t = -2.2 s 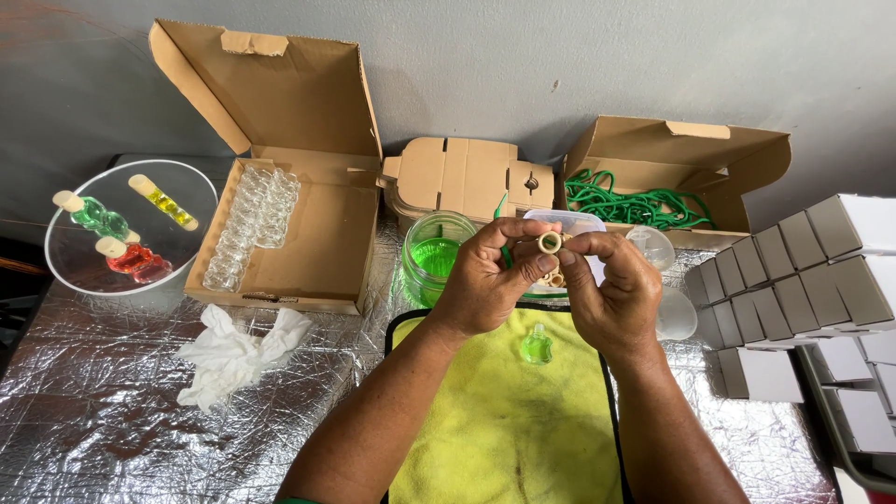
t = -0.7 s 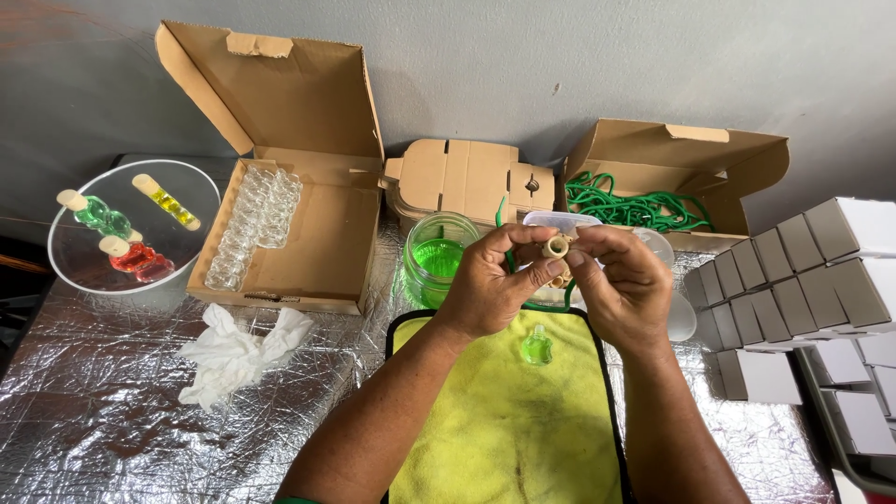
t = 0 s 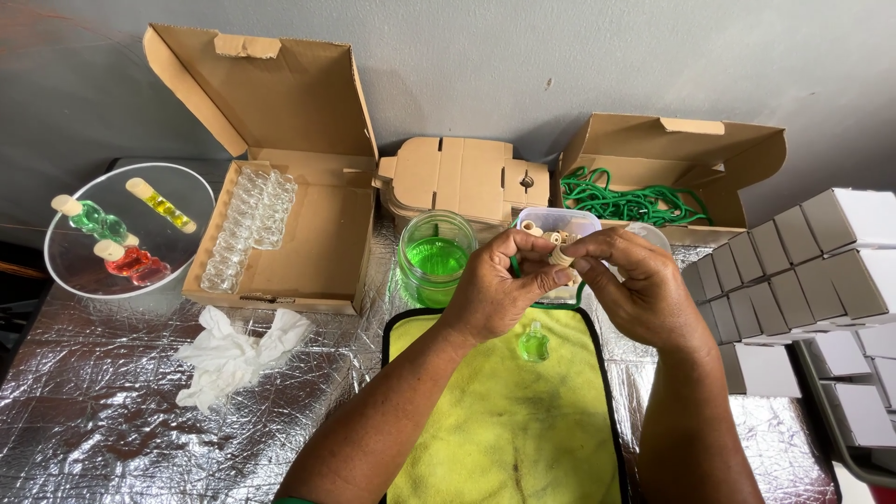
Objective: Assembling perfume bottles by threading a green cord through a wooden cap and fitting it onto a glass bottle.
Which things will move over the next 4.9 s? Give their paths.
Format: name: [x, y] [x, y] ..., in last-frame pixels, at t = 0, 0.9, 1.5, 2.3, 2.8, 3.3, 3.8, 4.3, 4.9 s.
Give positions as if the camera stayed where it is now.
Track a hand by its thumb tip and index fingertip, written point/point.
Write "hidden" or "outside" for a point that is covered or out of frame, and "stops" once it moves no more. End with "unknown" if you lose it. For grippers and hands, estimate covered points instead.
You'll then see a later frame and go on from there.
wooden bottle cap: [560, 258] [554, 258] [577, 253] [582, 270] [572, 264] [580, 255] [591, 251] [598, 247] [607, 244]
green cord: [567, 301] [561, 299] [567, 297] [603, 363] [598, 348] [595, 322] [594, 299] [601, 284] [605, 273]
left hand: [564, 274]/[549, 248] [534, 247]/[541, 251] [530, 242]/[537, 248] [571, 290]/[548, 301] [548, 273]/[539, 287] [518, 272]/[504, 291] [487, 272]/[471, 297] [464, 281]/[446, 307] [445, 281]/[424, 310]
right hand: [577, 258]/[565, 250] [569, 258]/[558, 252] [572, 260]/[559, 243] [583, 290]/[564, 261] [574, 274]/[552, 250] [579, 266]/[559, 250] [590, 259]/[568, 247] [600, 254]/[579, 246] [612, 250]/[593, 243]

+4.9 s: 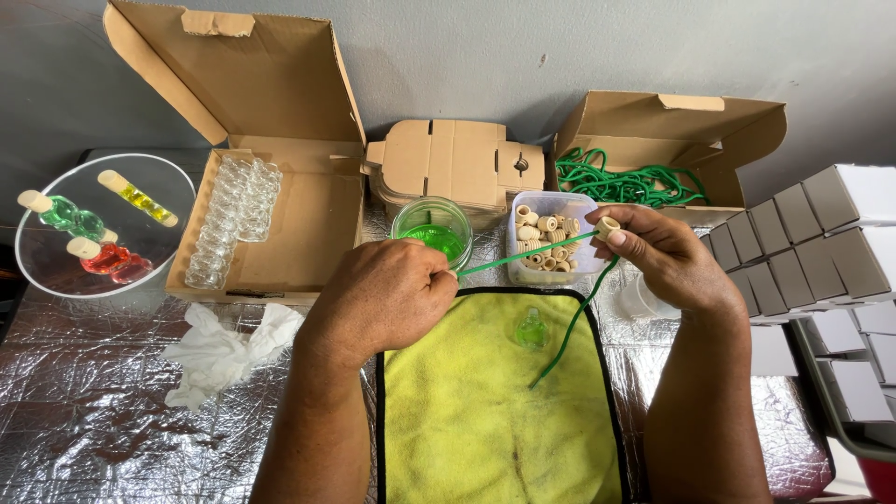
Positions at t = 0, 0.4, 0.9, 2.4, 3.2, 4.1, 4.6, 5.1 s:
wooden bottle cap: [606, 228] [615, 226] [623, 224] [591, 239] [682, 172] [644, 200] [581, 246] [578, 250]
green cord: [605, 259] [591, 234] [588, 232] [572, 276] [619, 234] [602, 247] [563, 280] [533, 270]
left hand: [440, 271]/[418, 302] [423, 276]/[399, 295] [410, 273]/[380, 291] [547, 243]/[544, 266] [582, 289]/[600, 294] [595, 291]/[596, 279] [561, 256]/[560, 273] [563, 258]/[567, 256]
right hand: [612, 235]/[592, 227] [618, 231]/[598, 220] [625, 225]/[603, 220] [596, 246]/[573, 229] [688, 178]/[675, 156] [651, 208]/[627, 185] [587, 257]/[567, 229] [578, 260]/[561, 233]

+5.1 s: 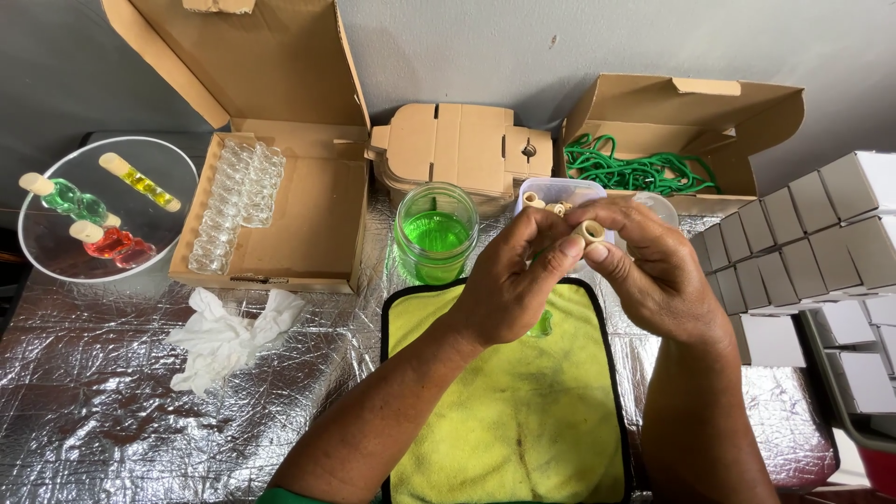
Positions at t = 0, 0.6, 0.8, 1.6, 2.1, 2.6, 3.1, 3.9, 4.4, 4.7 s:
wooden bottle cap: [589, 234] [556, 227] [546, 241] [583, 389] [584, 389] [582, 389] [585, 380] [592, 387] stops
green cord: [543, 255] [526, 253] [513, 266] [482, 330] [477, 329] [473, 328] [480, 334] [520, 392] [520, 392] [484, 362]
small wooden bead: hidden hidden hidden hidden hidden hidden [548, 262] [585, 259] [520, 267] [472, 308]
left hand: [573, 243]/[576, 241] [557, 253]/[555, 283] [541, 278]/[528, 290] [571, 402]/[565, 389] [568, 403]/[560, 390] [568, 403]/[560, 387] [571, 387]/[577, 366] [589, 260]/[590, 260] [512, 270]/[522, 248] [464, 310]/[476, 306]
right hand: [588, 246]/[571, 218] [604, 207]/[592, 195] [573, 233]/[567, 225] [520, 241]/[572, 264] [512, 260]/[568, 278] [524, 278]/[554, 263] [540, 266]/[545, 253] [577, 275]/[591, 254] [525, 309]/[532, 294] [467, 366]/[480, 349]

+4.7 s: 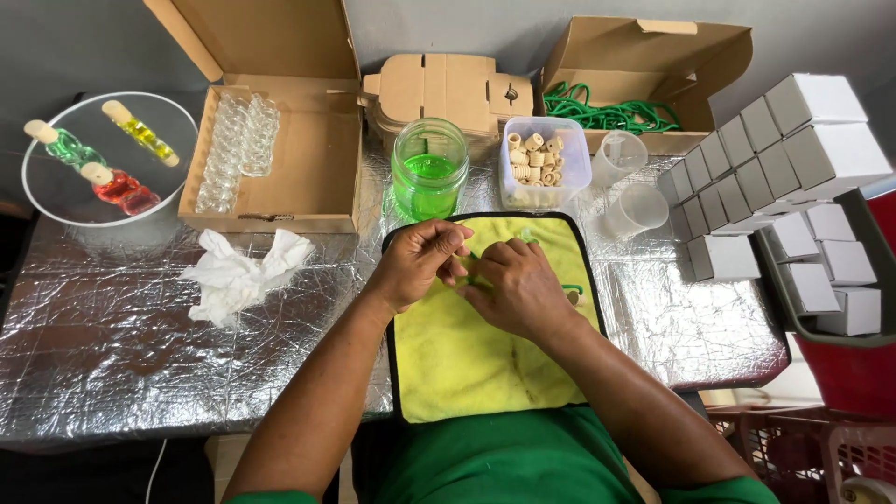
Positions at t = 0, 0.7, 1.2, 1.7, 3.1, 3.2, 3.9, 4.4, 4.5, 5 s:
green cord: [479, 280] [470, 254] [467, 257] [495, 261] [515, 277] stops
small wooden bead: [466, 232] [452, 231] [452, 229] [479, 254] [484, 261] stops
left hand: [459, 232]/[470, 232] [452, 235]/[453, 226] [455, 236]/[454, 225] [480, 262]/[477, 246] [486, 270]/[479, 257] [485, 268]/[478, 257] [481, 263]/[485, 253] stops
right hand: [464, 288]/[474, 273] [472, 254]/[475, 253] [469, 259]/[474, 256] [491, 259]/[489, 256] [499, 261]/[492, 258] [498, 263]/[491, 261] stops

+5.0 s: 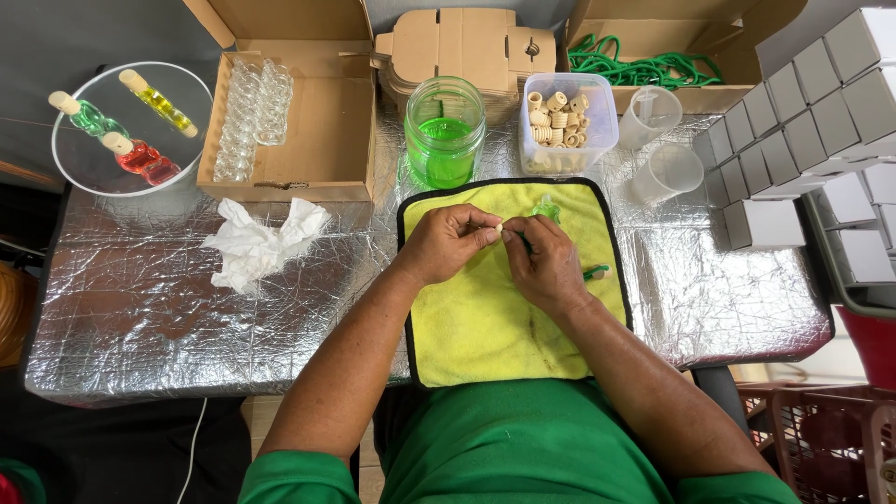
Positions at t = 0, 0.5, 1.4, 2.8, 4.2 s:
wooden bottle cap: [598, 273] [598, 273] [598, 273] hidden [592, 226]
green cord: [526, 244] [528, 242] [517, 246] [504, 205] [519, 198]
small wooden bead: [500, 227] [495, 221] [497, 231] [469, 206] hidden
left hand: [498, 232]/[501, 219] [493, 227]/[493, 210] [493, 224]/[485, 235] [466, 200]/[465, 209] [445, 191]/[449, 204]
right hand: [507, 229]/[506, 229] [511, 225]/[505, 224] [496, 235]/[495, 215] [537, 210]/[527, 205] [583, 199]/[575, 204]

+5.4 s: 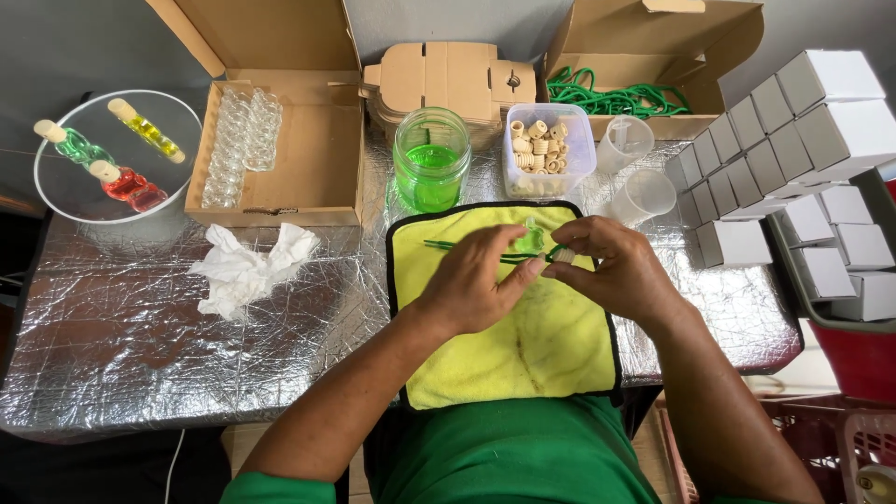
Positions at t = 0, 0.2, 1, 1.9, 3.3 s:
wooden bottle cap: [563, 256] [566, 250] [560, 247] [552, 250] [621, 217]
green cord: [510, 258] [508, 260] [500, 254] [508, 255] [588, 273]
left hand: [536, 262]/[525, 229] [538, 251]/[536, 264] [527, 232]/[527, 253] [533, 245]/[534, 253] [532, 248]/[510, 233]
right hand: [552, 272]/[556, 237] [556, 267]/[568, 236] [556, 257]/[547, 236] [562, 252]/[546, 240] [634, 210]/[625, 209]

